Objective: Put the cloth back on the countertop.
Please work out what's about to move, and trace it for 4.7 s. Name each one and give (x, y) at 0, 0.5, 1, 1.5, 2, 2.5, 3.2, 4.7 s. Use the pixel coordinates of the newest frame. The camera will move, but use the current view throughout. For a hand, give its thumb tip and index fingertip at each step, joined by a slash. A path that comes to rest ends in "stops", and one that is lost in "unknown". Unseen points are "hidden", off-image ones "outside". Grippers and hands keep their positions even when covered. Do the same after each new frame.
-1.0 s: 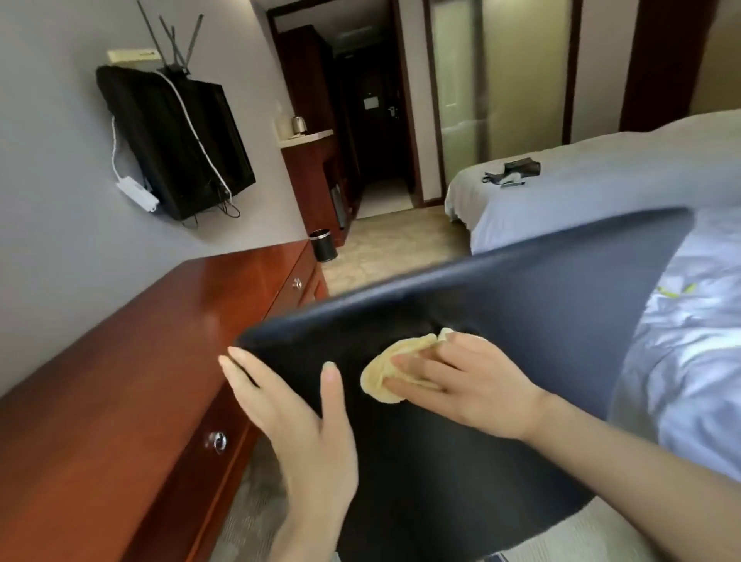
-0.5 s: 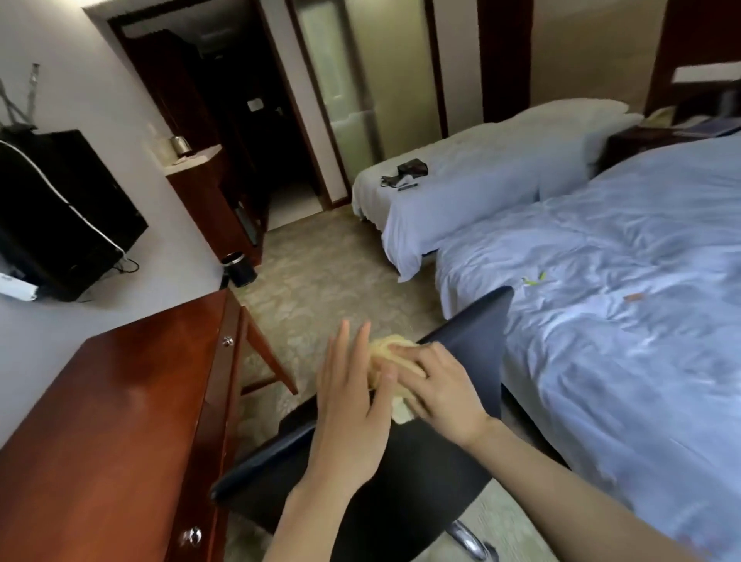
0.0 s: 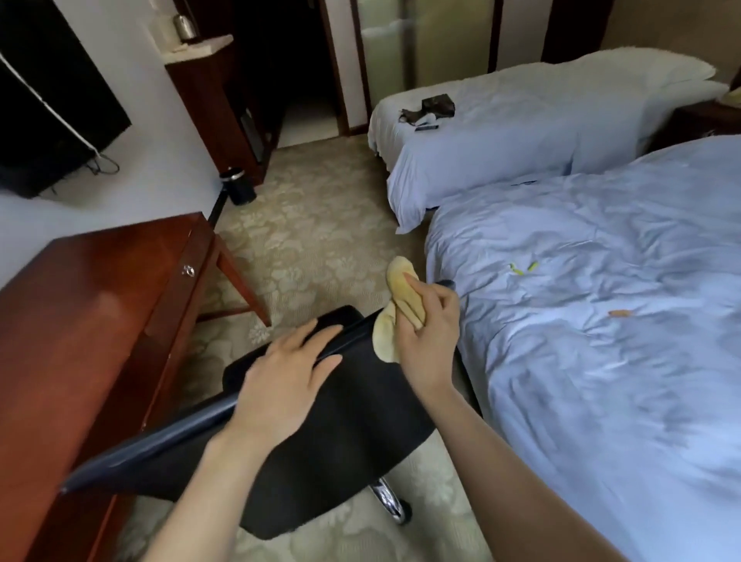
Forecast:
yellow cloth: (398, 308) (433, 246) (417, 224) (402, 210) (336, 183) (305, 155) (307, 131) (267, 77)
black swivel chair: (330, 423) (355, 374) (344, 305) (362, 268) (322, 414) (322, 414) (322, 414) hidden
left hand: (338, 347)/(338, 312) (398, 300)/(390, 269) (421, 260)/(404, 233) (424, 228)/(401, 209) (386, 183)/(363, 171) (310, 152)/(295, 161) (297, 130)/(299, 135) (256, 70)/(263, 80)
right hand: (403, 306)/(404, 277) (438, 245)/(427, 222) (401, 227)/(389, 220) (386, 225)/(380, 221) (340, 189)/(335, 181) (300, 144)/(301, 148) (312, 123)/(308, 116) (268, 65)/(259, 61)

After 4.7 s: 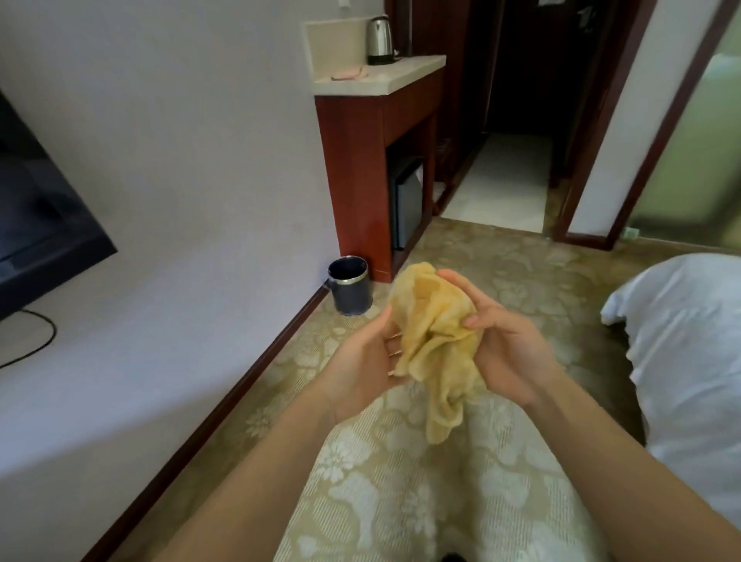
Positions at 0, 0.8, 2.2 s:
yellow cloth: (438, 342) (405, 150) (402, 64)
left hand: (406, 298)/(425, 307) (406, 104)/(403, 116) (394, 52)/(392, 51)
right hand: (466, 315)/(436, 268) (420, 143)/(412, 140) (409, 50)/(408, 47)

